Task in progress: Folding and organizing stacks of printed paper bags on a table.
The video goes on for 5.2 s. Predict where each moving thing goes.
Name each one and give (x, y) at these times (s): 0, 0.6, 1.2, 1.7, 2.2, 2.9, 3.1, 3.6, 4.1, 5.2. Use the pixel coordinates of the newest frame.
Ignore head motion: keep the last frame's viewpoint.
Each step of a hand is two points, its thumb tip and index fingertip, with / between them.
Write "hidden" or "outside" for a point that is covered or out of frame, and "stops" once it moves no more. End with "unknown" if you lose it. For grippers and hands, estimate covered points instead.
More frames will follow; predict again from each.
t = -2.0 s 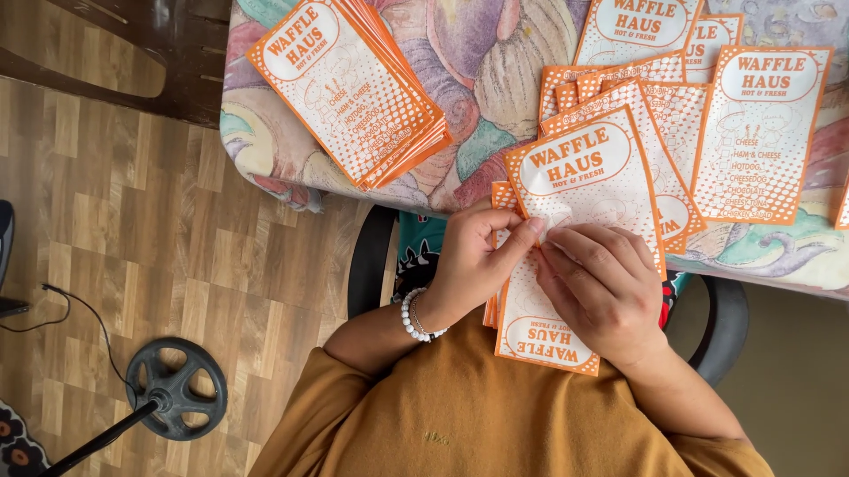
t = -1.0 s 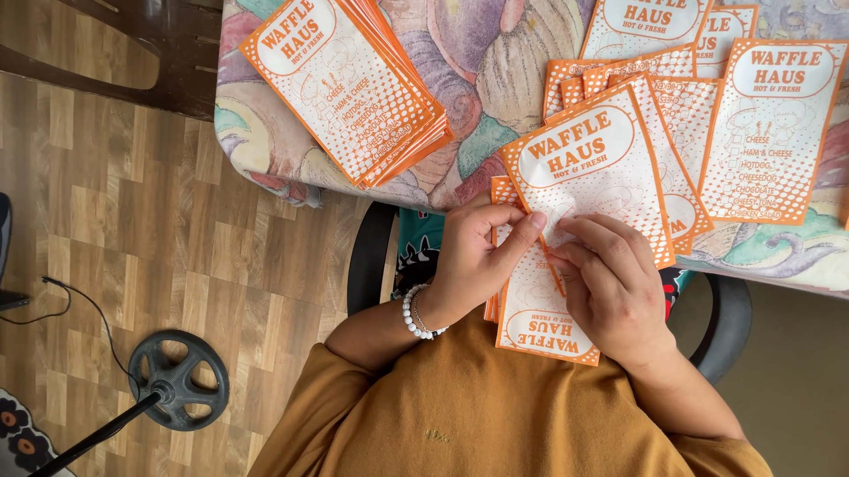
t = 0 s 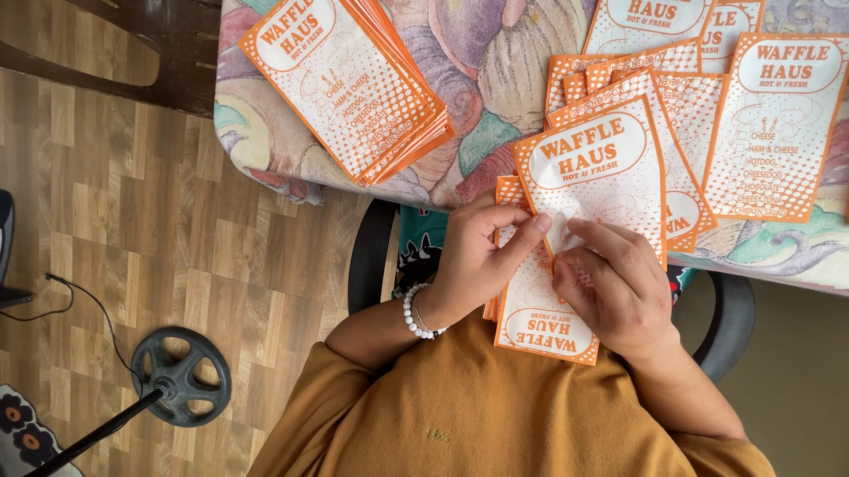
orange and white Waffle Haus paper bag: (597, 192) (618, 196) (614, 198) (387, 224) (390, 193) (466, 179) (590, 206) (661, 219) (582, 284) hidden
small stack of Waffle Haus paper bags: (533, 289) (545, 290) (543, 291) (404, 310) (403, 287) (439, 268) (503, 276) (547, 280) (510, 273) (462, 264)
left hand: (547, 220)/(538, 239) (556, 256)/(559, 250) (553, 255)/(552, 249) (359, 263)/(358, 244) (367, 244)/(361, 237) (416, 227)/(416, 228) (517, 248)/(505, 242) (530, 258)/(540, 248) (527, 251)/(530, 245) (436, 253)/(436, 253)
right hand: (563, 250)/(569, 257) (571, 248)/(576, 248) (579, 249)/(584, 249) (725, 302)/(731, 279) (544, 139)/(554, 135) (657, 145)/(626, 176) (583, 243)/(629, 196) (657, 232)/(685, 233) (630, 298)/(586, 297) unknown

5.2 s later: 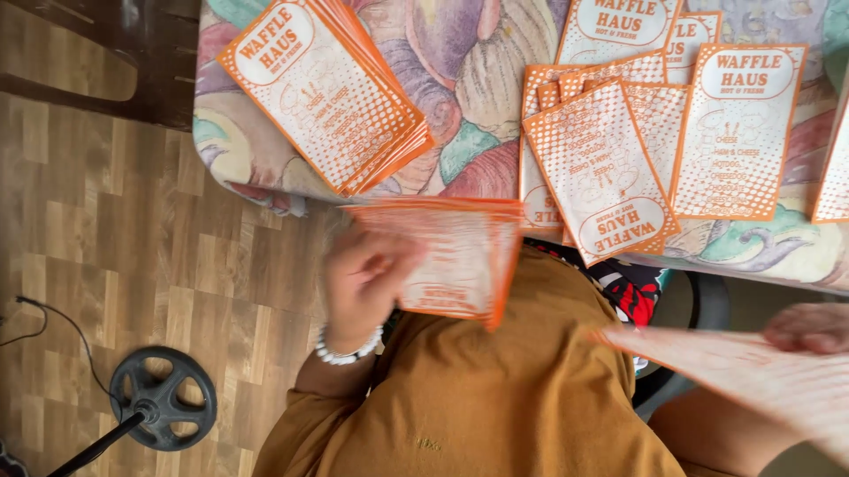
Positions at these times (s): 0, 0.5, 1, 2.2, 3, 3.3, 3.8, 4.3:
orange and white Waffle Haus paper bag: hidden (703, 236) (670, 201) (668, 214) (665, 173) (646, 185) (617, 220) (662, 205)
small stack of Waffle Haus paper bags: (444, 261) (422, 250) (421, 244) (445, 253) (446, 256) (448, 260) (452, 266) (433, 260)
orange and white Waffle Haus paper bag: hidden (628, 219) (606, 196) (605, 220) (613, 158) stops
left hand: (418, 251)/(418, 251) (400, 244)/(404, 239) (397, 235)/(398, 232) (422, 241)/(425, 239) (421, 242)/(423, 240) (428, 242)/(430, 241) (428, 249)/(430, 247) (408, 246)/(412, 245)

